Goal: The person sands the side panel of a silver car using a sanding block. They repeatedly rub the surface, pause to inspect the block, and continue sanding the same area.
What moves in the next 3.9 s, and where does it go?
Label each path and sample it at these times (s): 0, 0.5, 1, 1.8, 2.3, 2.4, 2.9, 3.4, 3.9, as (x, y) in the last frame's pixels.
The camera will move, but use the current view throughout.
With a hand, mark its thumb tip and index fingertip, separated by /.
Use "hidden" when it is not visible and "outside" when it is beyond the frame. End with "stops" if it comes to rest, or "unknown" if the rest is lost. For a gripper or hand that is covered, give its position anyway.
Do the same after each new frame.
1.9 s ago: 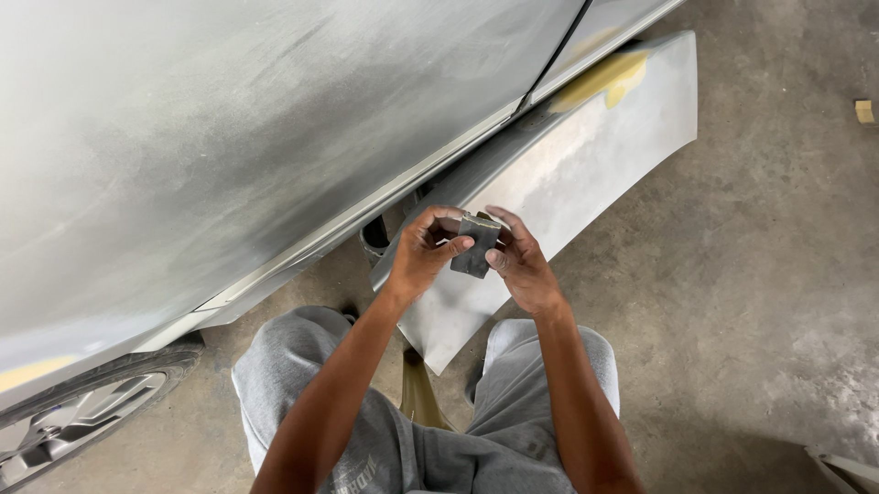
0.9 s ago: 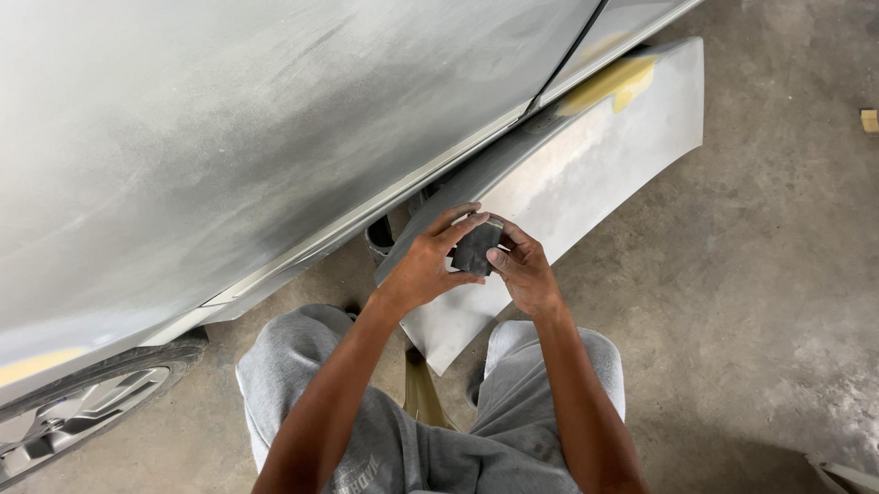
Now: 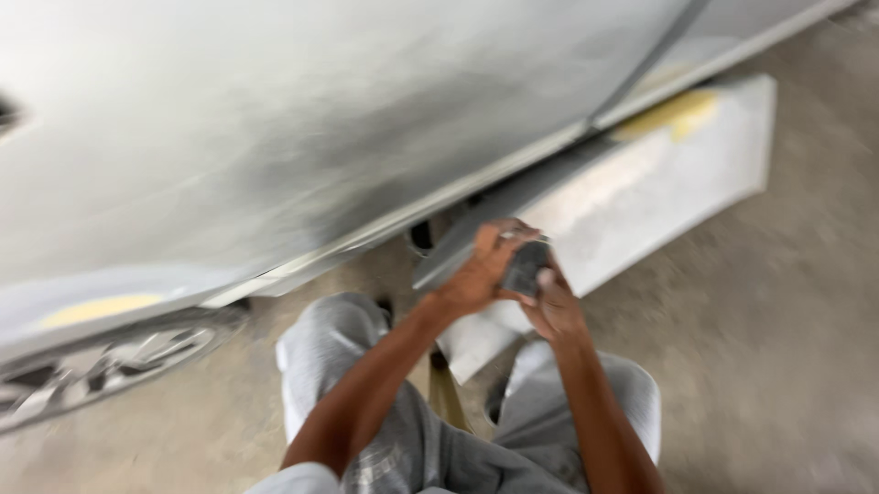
dark gray sanding block: (526, 268) (540, 251) (529, 273) outside outside (520, 32) (511, 54) (454, 82) (521, 29)
left hand: (531, 310)/(541, 237) (546, 285)/(548, 217) (528, 323)/(541, 235) outside outside outside outside outside outside
right hand: (550, 274)/(528, 244) (561, 247)/(539, 249) (553, 280)/(531, 276) outside outside (511, 35)/(534, 19) (524, 68)/(547, 57) (492, 95)/(525, 55) (562, 45)/(589, 23)

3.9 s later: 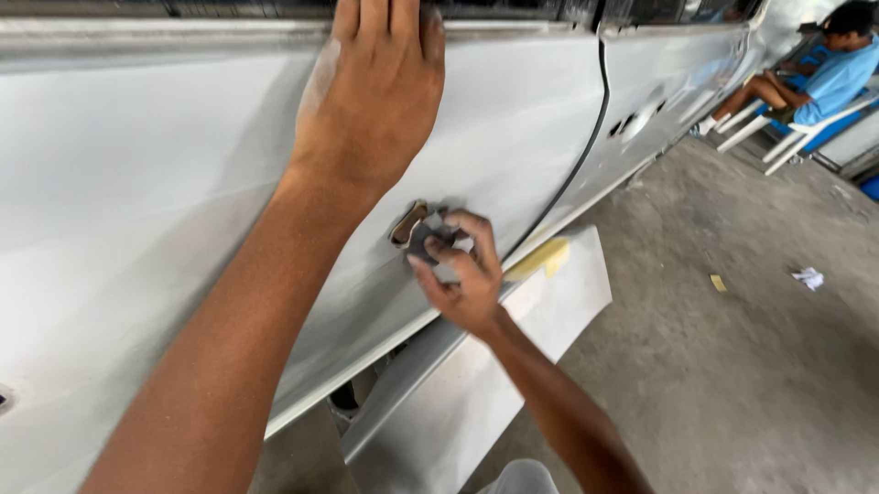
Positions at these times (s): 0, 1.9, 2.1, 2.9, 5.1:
dark gray sanding block: (426, 232) (543, 160) (593, 136) (549, 168) (507, 215)
left hand: (421, 52)/(408, 22) (413, 69)/(414, 51) unknown
right hand: (456, 241)/(474, 230) (529, 183)/(547, 178) (566, 141)/(582, 143) (529, 184)/(548, 172) (486, 231)/(507, 223)

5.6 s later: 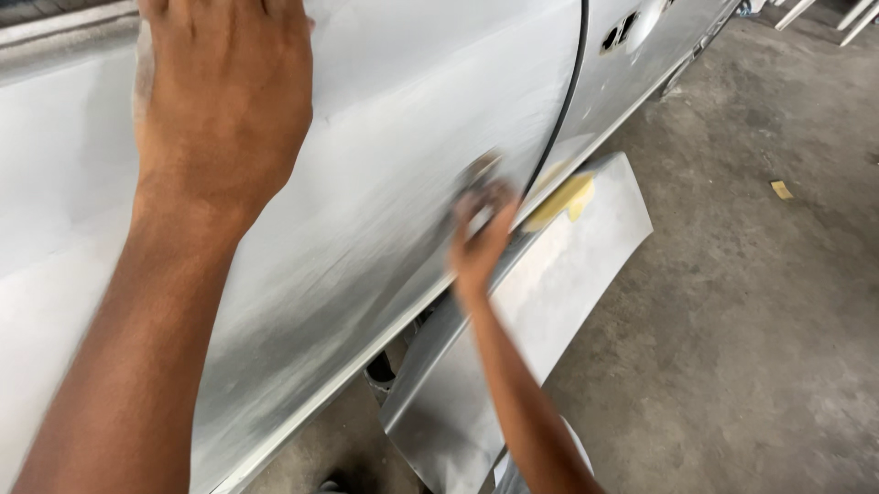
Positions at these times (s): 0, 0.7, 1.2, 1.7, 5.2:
dark gray sanding block: (475, 188) (477, 197) (483, 175) (495, 171) (523, 177)
left hand: (278, 21)/(257, 4) (211, 53)/(217, 50) (202, 50)/(200, 30) (191, 54)/(200, 41) unknown
right hand: (467, 206)/(489, 190) (463, 217)/(477, 199) (467, 198)/(481, 186) (480, 187)/(497, 176) (502, 187)/(517, 185)

